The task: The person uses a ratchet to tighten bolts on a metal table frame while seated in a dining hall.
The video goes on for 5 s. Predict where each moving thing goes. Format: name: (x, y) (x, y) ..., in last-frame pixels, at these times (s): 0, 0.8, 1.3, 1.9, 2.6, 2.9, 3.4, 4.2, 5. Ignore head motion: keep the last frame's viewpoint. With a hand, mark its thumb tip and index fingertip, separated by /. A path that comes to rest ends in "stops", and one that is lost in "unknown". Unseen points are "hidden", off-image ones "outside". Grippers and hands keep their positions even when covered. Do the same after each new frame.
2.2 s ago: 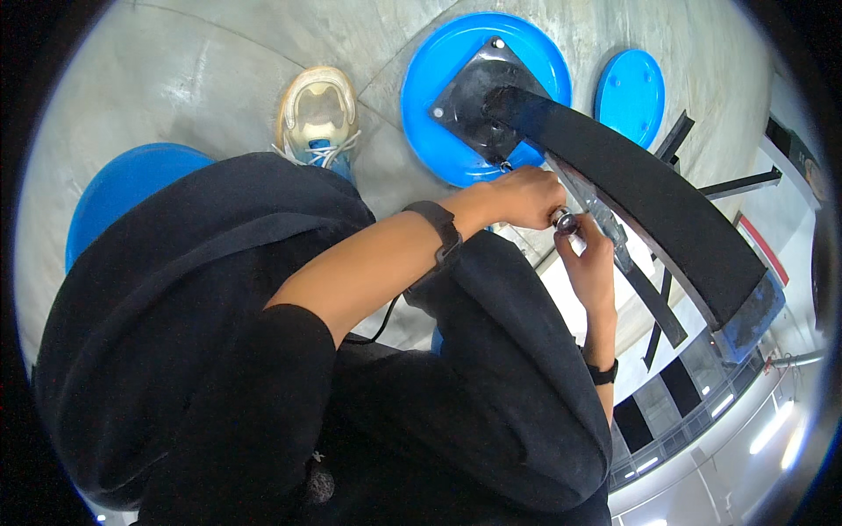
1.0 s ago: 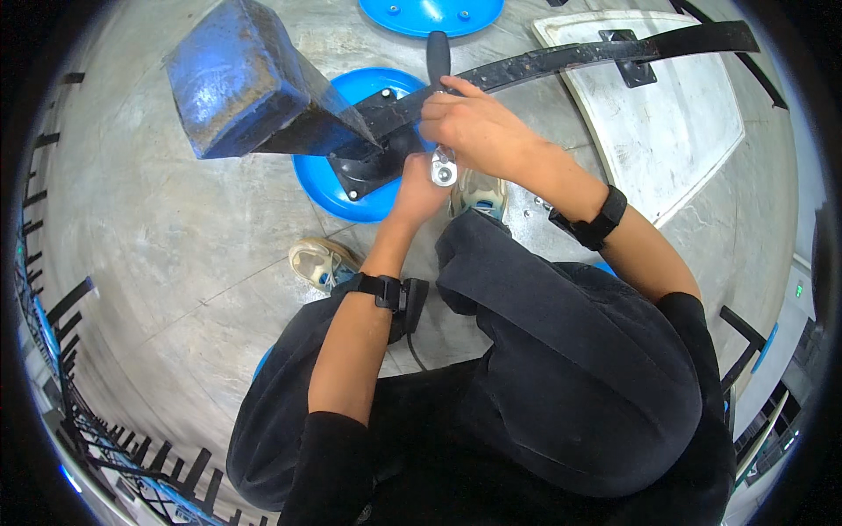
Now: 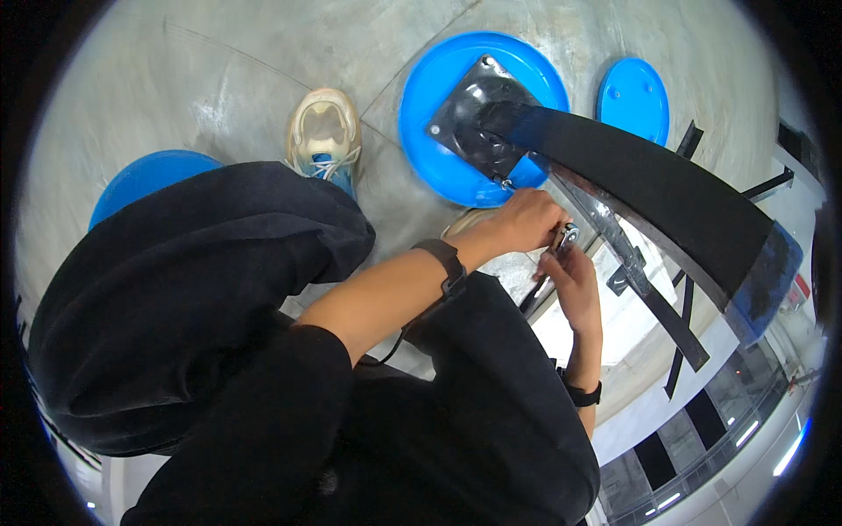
chrome ratchet wrench with socket extension: (566, 237) (564, 270) (479, 269) (458, 265) (457, 260) stops
left hand: (558, 231)/(556, 227) (547, 261)/(553, 255) (457, 266)/(466, 260) (435, 256)/(442, 254) (434, 254)/(440, 251) (434, 252)/(441, 250) (433, 251)/(437, 250) stops
right hand: (547, 257)/(549, 251) (571, 286)/(566, 269) (491, 190)/(504, 174) (498, 181)/(505, 173) (494, 181)/(498, 171) (492, 178)/(498, 172) (490, 174)/(503, 176) (489, 174)/(503, 180) (493, 178)/(499, 169)

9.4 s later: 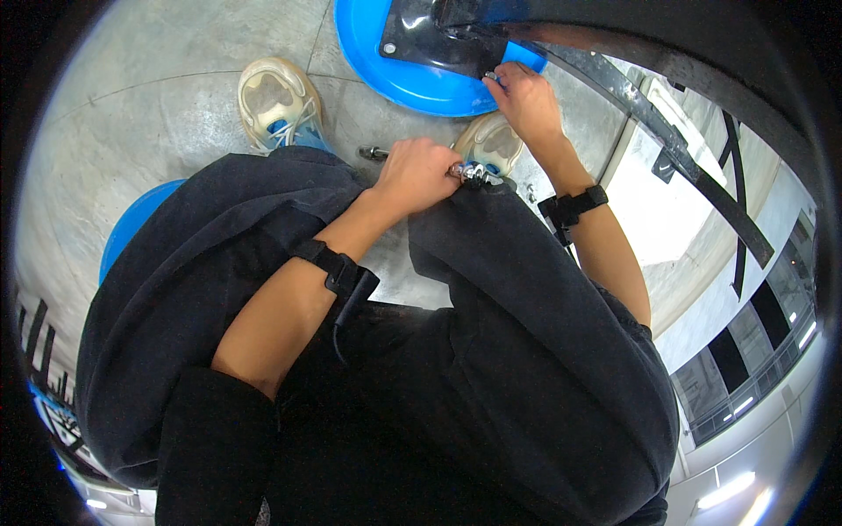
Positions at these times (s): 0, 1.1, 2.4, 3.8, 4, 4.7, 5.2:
chrome ratchet wrench with socket extension: (471, 172) (469, 173) (485, 147) (477, 147) (478, 157) stops
left hand: (451, 175)/(449, 173) (446, 173)/(444, 172) (469, 161)/(451, 157) (459, 149)/(454, 146) (457, 160)/(454, 157) (461, 172)/(444, 170) (464, 171)/(447, 168)
right hand: (487, 81)/(501, 77) (490, 98)/(503, 90) (486, 169)/(491, 171) (495, 178)/(491, 159) (505, 119)/(509, 115) (497, 86)/(500, 74) (499, 82)/(499, 73)

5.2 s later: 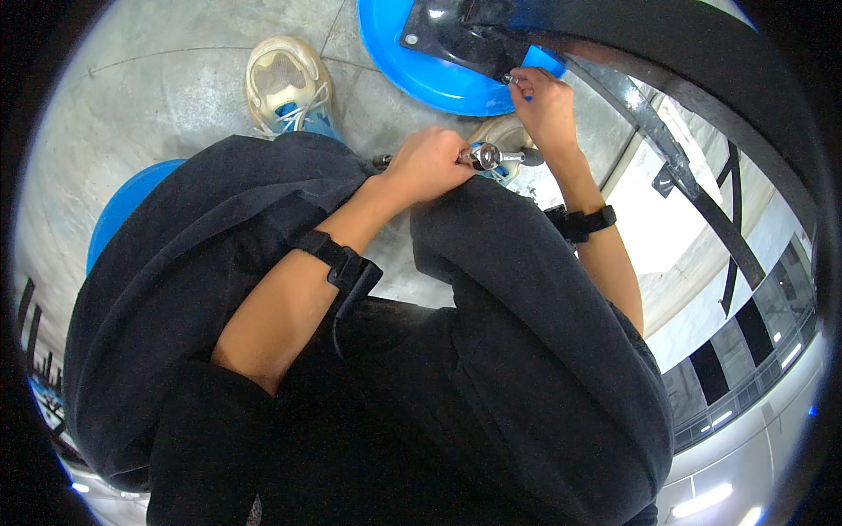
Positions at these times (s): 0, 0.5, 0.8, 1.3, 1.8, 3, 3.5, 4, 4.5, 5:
chrome ratchet wrench with socket extension: (484, 156) (483, 156) (484, 156) (482, 154) (480, 155) (616, 151) (604, 146) (602, 131) (612, 135) (609, 129)
left hand: (471, 170)/(454, 166) (470, 170)/(454, 165) (470, 169)/(454, 164) (472, 167)/(451, 163) (468, 170)/(449, 162) (593, 141)/(597, 137) (581, 145)/(583, 136) (581, 135)/(586, 124) (598, 128)/(593, 121) (590, 128)/(586, 122)
right hand: (514, 84)/(514, 74) (510, 83)/(512, 74) (507, 83)/(511, 74) (506, 81)/(516, 77) (500, 77)/(516, 82) (614, 170)/(626, 181) (634, 142)/(634, 127) (644, 111)/(637, 91) (583, 181)/(585, 181) (585, 168)/(580, 175)

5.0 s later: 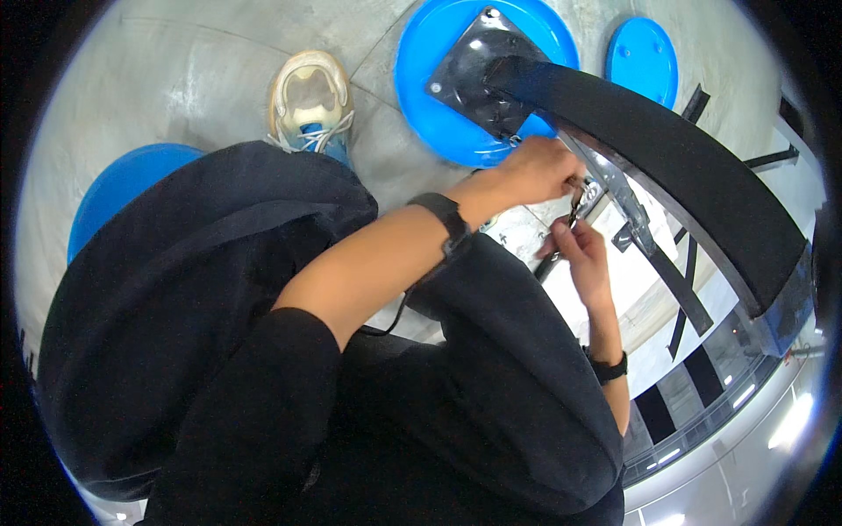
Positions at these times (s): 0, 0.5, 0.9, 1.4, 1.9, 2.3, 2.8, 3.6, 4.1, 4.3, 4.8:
chrome ratchet wrench with socket extension: (584, 195) (580, 191) (592, 183) (588, 185) (586, 197) (586, 197) (581, 197) (544, 175) (534, 158) (536, 152) (537, 164)
left hand: (567, 191)/(565, 186) (562, 187)/(563, 184) (576, 185)/(570, 180) (576, 187)/(573, 182) (571, 188)/(570, 182) (569, 189)/(566, 187) (561, 192)/(555, 190) (565, 184)/(541, 175) (540, 166)/(516, 162) (536, 148)/(514, 144) (539, 164)/(513, 158)
right hand: (558, 226)/(553, 231) (591, 204)/(594, 196) (594, 197)/(600, 194) (582, 207)/(587, 205) (570, 216)/(573, 214) (575, 218)/(579, 216) (592, 206)/(596, 200) (525, 246)/(529, 237) (587, 192)/(595, 182) (571, 219)/(581, 206) (577, 224)/(596, 211)

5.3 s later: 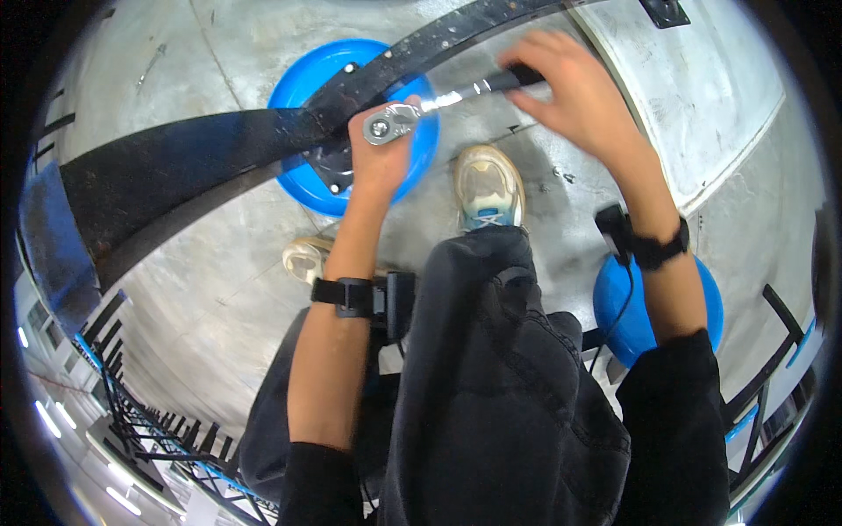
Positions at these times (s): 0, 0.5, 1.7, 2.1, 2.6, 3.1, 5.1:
chrome ratchet wrench with socket extension: (391, 124) (389, 147) (356, 141) (411, 137) (373, 125) (374, 126) (422, 127)
left hand: (421, 102)/(418, 121) (418, 122)/(414, 138) (385, 124)/(378, 113) (428, 130)/(418, 128) (400, 99)/(405, 118) (404, 108)/(399, 119) (447, 121)/(433, 132)
right hand: (525, 92)/(514, 65) (507, 98)/(486, 78) (405, 123)/(403, 121) (437, 102)/(431, 87) (471, 153)/(459, 138) (443, 76)/(435, 73) (441, 90)/(424, 86)

